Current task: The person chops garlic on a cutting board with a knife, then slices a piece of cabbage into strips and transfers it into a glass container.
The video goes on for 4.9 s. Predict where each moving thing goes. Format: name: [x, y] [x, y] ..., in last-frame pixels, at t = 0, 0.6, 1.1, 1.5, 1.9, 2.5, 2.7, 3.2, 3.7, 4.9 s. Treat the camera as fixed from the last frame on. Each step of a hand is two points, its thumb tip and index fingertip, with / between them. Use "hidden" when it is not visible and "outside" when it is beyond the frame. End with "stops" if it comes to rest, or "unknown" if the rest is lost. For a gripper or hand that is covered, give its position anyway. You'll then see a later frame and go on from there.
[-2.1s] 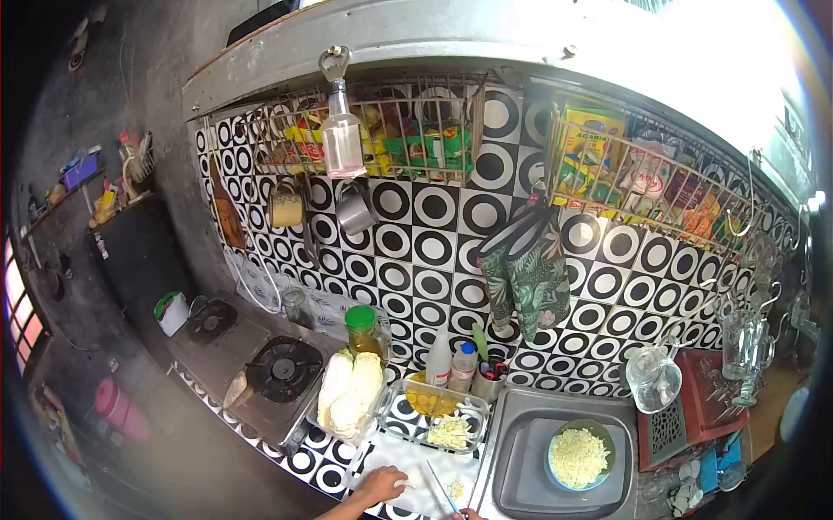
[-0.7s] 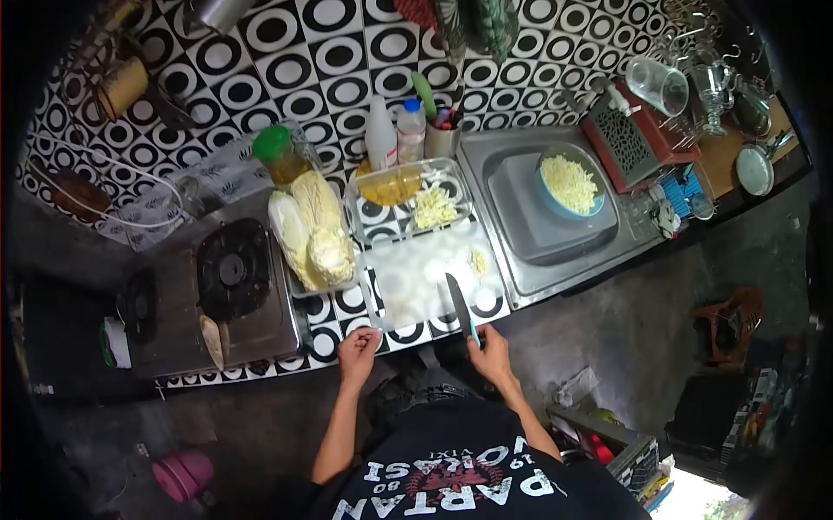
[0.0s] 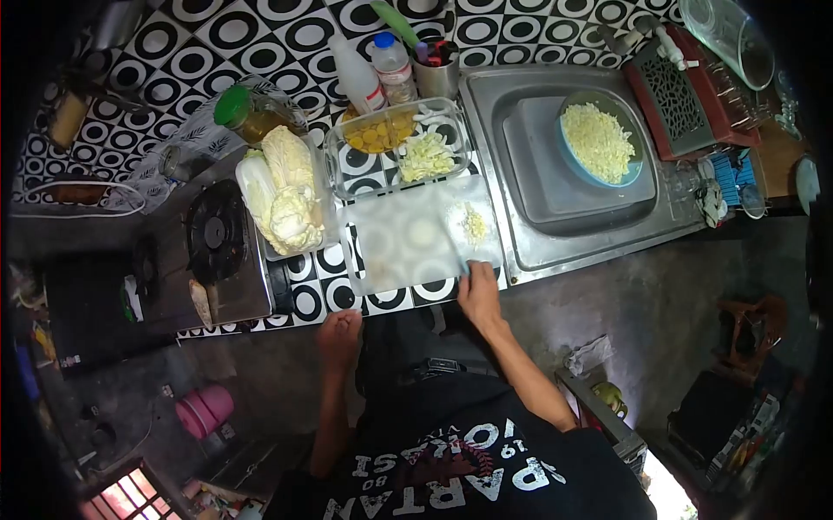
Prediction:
knife with light blue handle: [459, 257] [453, 260] [438, 262] [436, 264] [434, 238] [436, 249] [434, 238] [436, 256] [432, 253] [429, 242]
left hand: [356, 315]/[352, 313] [432, 248]/[432, 245] [429, 248]/[430, 246] [429, 248]/[429, 245] [428, 249]/[429, 246] stops
right hand: [466, 275]/[469, 263] [458, 287]/[461, 265] [439, 296]/[445, 274] [437, 300]/[446, 272] [439, 274]/[444, 249] [443, 289]/[445, 259] [442, 278]/[444, 247] [444, 295]/[445, 264] [440, 293]/[444, 261] [436, 279]/[439, 246]

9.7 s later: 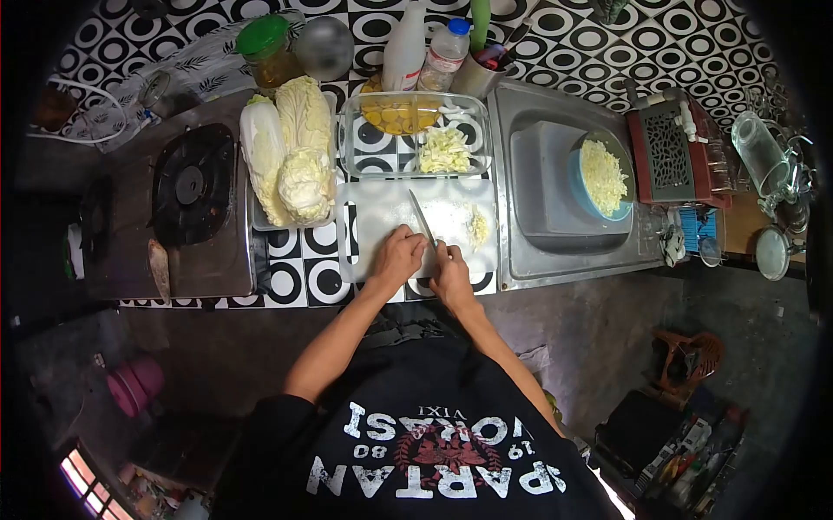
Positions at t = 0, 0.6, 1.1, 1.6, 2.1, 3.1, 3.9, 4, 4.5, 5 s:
knife with light blue handle: [431, 237] [428, 233] [428, 235] [427, 234] [425, 236] [482, 235] [458, 250] [475, 240] [474, 242] [509, 258]
left hand: [421, 246]/[423, 240] [422, 244]/[422, 241] [421, 246]/[421, 242] [421, 247]/[421, 241] [419, 249]/[418, 243] [402, 266]/[401, 257] [382, 248]/[382, 237] [384, 253]/[385, 241] [490, 268]/[485, 242] [494, 255]/[488, 231]
right hand: [431, 280]/[438, 245] [434, 274]/[436, 238] [436, 279]/[437, 243] [431, 278]/[435, 243] [432, 275]/[435, 242] [485, 257]/[489, 237] [469, 271]/[467, 254] [479, 266]/[478, 248] [487, 268]/[501, 255] [529, 284]/[540, 270]

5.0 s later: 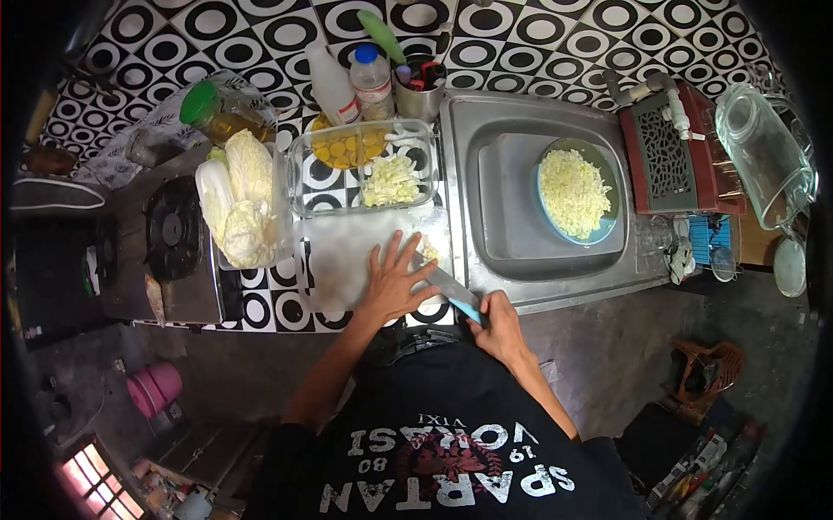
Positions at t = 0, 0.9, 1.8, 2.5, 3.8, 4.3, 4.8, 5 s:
knife with light blue handle: [452, 294] [449, 307] [479, 306] [490, 308] [473, 308] [426, 303] [425, 278] [414, 278]
left hand: [436, 290]/[433, 264] [437, 304]/[442, 272] [417, 236]/[420, 230] [374, 166]/[372, 165] [337, 186]/[332, 178] [340, 190]/[339, 176] [337, 186]/[333, 182] [341, 186]/[331, 182]
right hand: [476, 321]/[486, 307] [457, 328]/[461, 316] [487, 334]/[493, 317] [495, 332]/[502, 315] [484, 330]/[489, 315] [430, 327]/[436, 310] [421, 307]/[429, 292] [411, 307]/[420, 291]

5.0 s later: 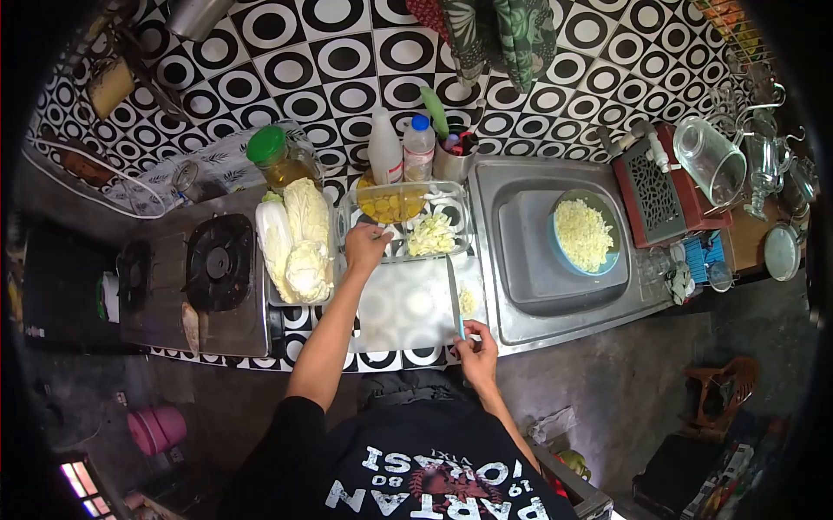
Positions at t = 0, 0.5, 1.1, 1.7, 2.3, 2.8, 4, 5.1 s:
knife with light blue handle: [458, 313] [469, 311] [478, 317] [448, 316] [432, 323] [435, 334] [442, 329] [435, 328]
white piece of cabbage stalk: [388, 234] [387, 234] [376, 230] [373, 288] [397, 308] [395, 309] [420, 317] [418, 316]
left hand: [389, 236]/[379, 233] [391, 237]/[383, 238] [381, 231]/[372, 228] [380, 289]/[373, 284] [399, 316]/[395, 312] [398, 314]/[395, 306] [403, 321]/[417, 314] [410, 309]/[409, 309]
right hand: [456, 338]/[463, 325] [467, 336]/[474, 325] [475, 333]/[476, 326] [450, 339]/[456, 325] [440, 347]/[444, 333] [443, 354]/[447, 344] [451, 348]/[459, 354] [448, 343]/[457, 349]

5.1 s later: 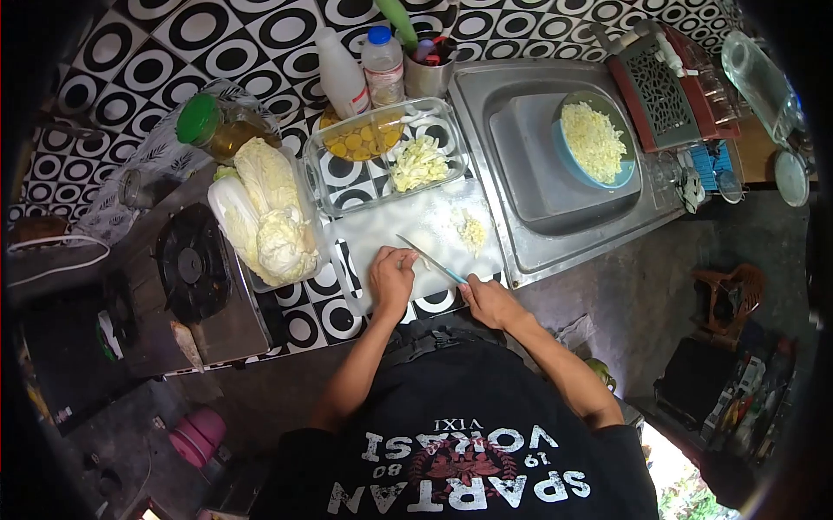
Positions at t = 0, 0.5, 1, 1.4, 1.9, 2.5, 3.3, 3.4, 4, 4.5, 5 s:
knife with light blue handle: [445, 270] [438, 265] [428, 262] [458, 267] [459, 268] [460, 268] [461, 267] [462, 268] [460, 265] [453, 258] [445, 249]
white piece of cabbage stalk: [423, 261] [416, 258] [416, 259] [387, 272] [415, 260] [388, 261] [388, 253] stops
left hand: [412, 255]/[411, 254] [413, 256]/[412, 256] [413, 259]/[409, 258] [378, 273]/[371, 273] [413, 258]/[413, 245] [387, 264]/[384, 253] [441, 255]/[439, 252] stops
right hand: [463, 286]/[473, 290] [453, 281]/[464, 283] [446, 280]/[459, 281] [470, 288]/[480, 291] [471, 288]/[479, 295] [470, 290]/[478, 297] [472, 287]/[481, 293] [472, 288]/[482, 292] [472, 285]/[482, 288] [464, 281]/[475, 284] [455, 269]/[466, 273]

